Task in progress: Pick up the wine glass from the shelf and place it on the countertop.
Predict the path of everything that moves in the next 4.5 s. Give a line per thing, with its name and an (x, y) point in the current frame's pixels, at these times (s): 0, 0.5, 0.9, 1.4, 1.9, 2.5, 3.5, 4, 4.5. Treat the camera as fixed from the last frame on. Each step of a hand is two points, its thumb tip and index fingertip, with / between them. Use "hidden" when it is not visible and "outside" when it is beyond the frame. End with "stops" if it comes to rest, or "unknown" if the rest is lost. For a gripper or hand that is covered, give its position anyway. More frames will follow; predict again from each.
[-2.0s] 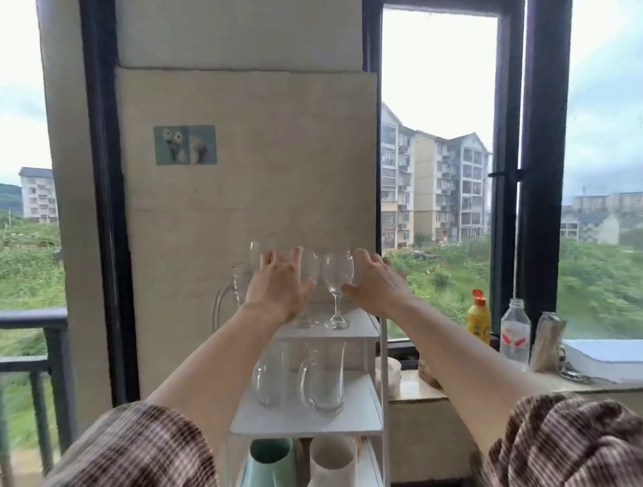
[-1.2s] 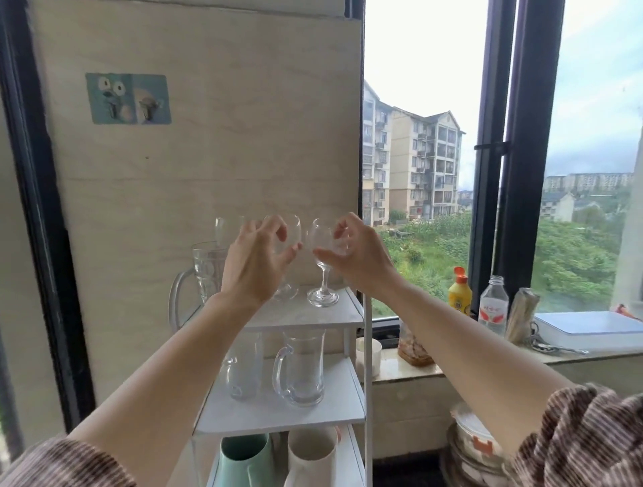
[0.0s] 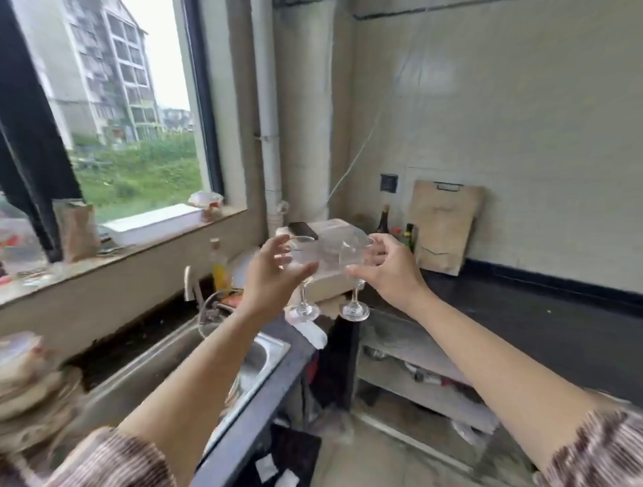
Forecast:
small wine glass: (302, 271) (470, 268) (516, 261) (533, 271) (532, 271) (526, 273) (527, 275) (527, 275) hidden
small wine glass: (356, 271) (518, 275) (553, 265) (566, 268) (554, 268) (547, 266) (557, 254) hidden hidden
left hand: (318, 266)/(292, 237) (489, 264)/(469, 240) (530, 259)/(517, 240) (545, 270)/(533, 257) (540, 271)/(535, 259) (535, 270)/(527, 259) (487, 256)/(478, 250) (423, 292)/(410, 286) (299, 398)/(269, 391)
right hand: (342, 268)/(365, 236) (509, 273)/(524, 253) (546, 266)/(562, 254) (558, 272)/(569, 262) (548, 275)/(554, 267) (540, 275)/(545, 266) (498, 257)/(497, 253) (436, 285)/(429, 276) (320, 360)/(302, 335)

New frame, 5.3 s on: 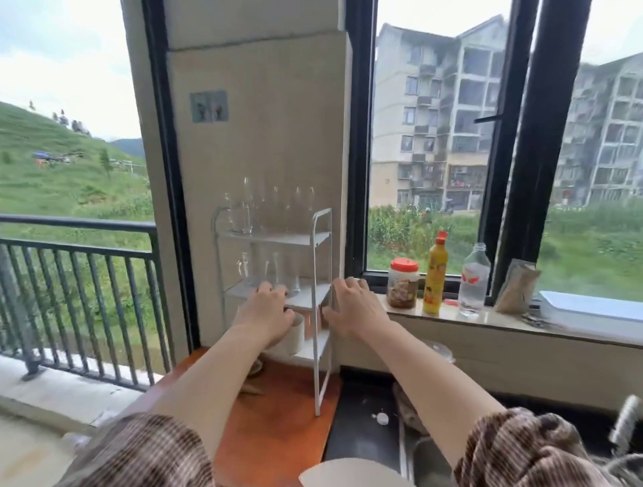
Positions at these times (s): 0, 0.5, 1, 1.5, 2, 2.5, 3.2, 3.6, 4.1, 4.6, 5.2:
small wine glass: (281, 209) (281, 209) (281, 209) (283, 199) (311, 165) (476, 290) hidden hidden hidden hidden hidden
small wine glass: (304, 209) (304, 209) (304, 209) (302, 199) (348, 176) (568, 320) hidden hidden hidden hidden hidden
left hand: (289, 306)/(285, 289) (277, 214)/(277, 202) (290, 203)/(280, 181) (287, 193)/(280, 186) (318, 166)/(301, 147) (493, 299)/(472, 250) unknown
right hand: (324, 304)/(335, 287) (298, 211)/(310, 200) (299, 195)/(310, 183) (293, 192)/(306, 190) (340, 172)/(353, 173) (544, 303)/(580, 305) unknown

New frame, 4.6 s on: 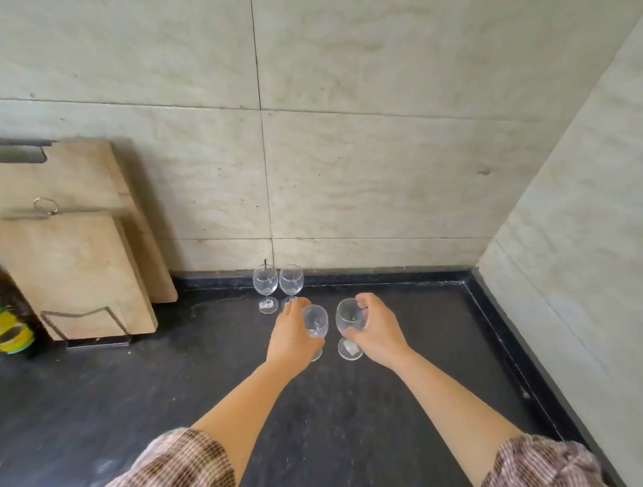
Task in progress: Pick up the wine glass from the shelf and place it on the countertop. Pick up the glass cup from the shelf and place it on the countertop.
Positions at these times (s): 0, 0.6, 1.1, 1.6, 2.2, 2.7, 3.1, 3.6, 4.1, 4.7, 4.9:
small wine glass: (314, 327) (322, 292) (319, 288) stops
small wine glass: (351, 323) (345, 289) stops
left hand: (322, 339)/(313, 307) (326, 292)/(323, 266) (322, 286)/(317, 261) (315, 283)/(306, 258) (120, 426)/(103, 396) unknown
right hand: (340, 331)/(352, 300) (340, 293)/(346, 274) (335, 288)/(340, 269) (332, 283)/(335, 261) (174, 404)/(175, 360) unknown

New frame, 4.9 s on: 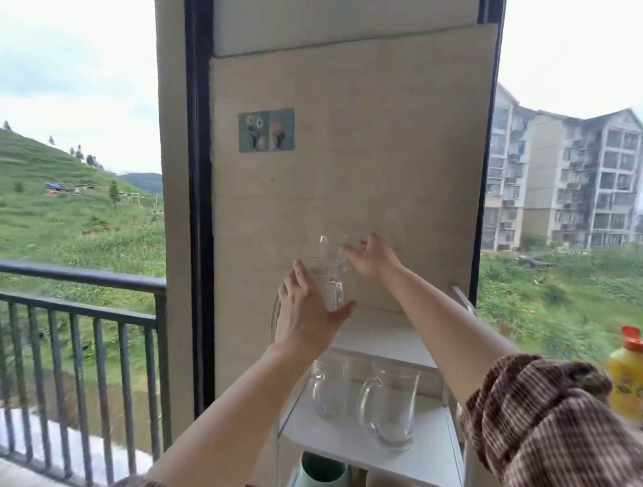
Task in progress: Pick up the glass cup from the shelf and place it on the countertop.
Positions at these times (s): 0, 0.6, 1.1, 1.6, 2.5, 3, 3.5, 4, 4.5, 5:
large wine glass: (334, 261) (340, 267) (368, 272) (526, 358) hidden hidden hidden hidden hidden hidden
grid-patterned glass mug: (325, 286) (321, 291) (325, 284) (417, 343) hidden hidden hidden hidden hidden hidden
left hand: (354, 299)/(292, 254) (315, 283)/(308, 298) (303, 260)/(309, 272) (387, 313)/(400, 327) unknown
right hand: (339, 244)/(362, 241) (323, 248)/(345, 246) (354, 248)/(373, 248) (517, 330)/(512, 318) unknown

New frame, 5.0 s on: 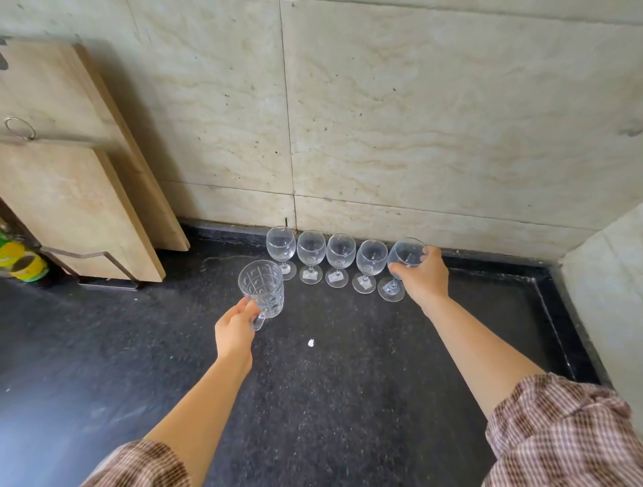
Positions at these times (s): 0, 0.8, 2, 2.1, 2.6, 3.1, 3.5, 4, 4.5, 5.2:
left hand: (255, 304)/(253, 298) (257, 306)/(262, 314) unknown
right hand: (390, 263)/(421, 248) (384, 266)/(413, 235) unknown

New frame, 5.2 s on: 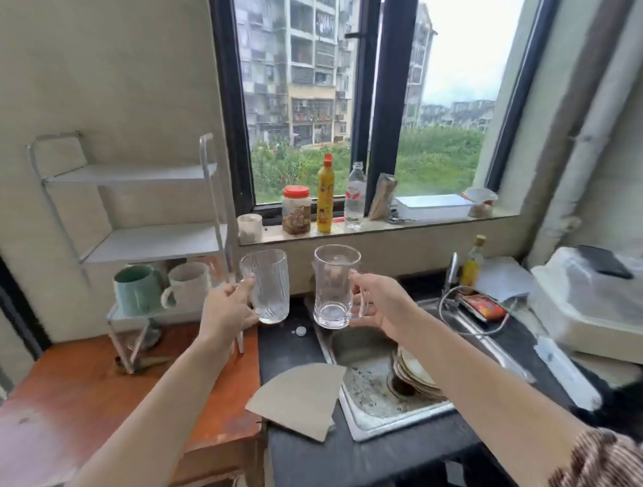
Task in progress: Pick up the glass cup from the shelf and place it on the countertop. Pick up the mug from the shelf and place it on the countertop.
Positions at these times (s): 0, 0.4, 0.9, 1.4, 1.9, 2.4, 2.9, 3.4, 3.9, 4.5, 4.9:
ribbed glass mug: (266, 286) (501, 360) outside outside outside outside outside outside outside outside hidden
smooth glass mug: (337, 286) (581, 390) outside outside outside outside outside outside outside outside hidden
left hand: (254, 275)/(253, 291) (499, 346)/(496, 365) outside outside outside outside outside outside outside outside outside/(627, 449)
right hand: (346, 276)/(342, 286) (639, 387)/(622, 395) outside outside unknown

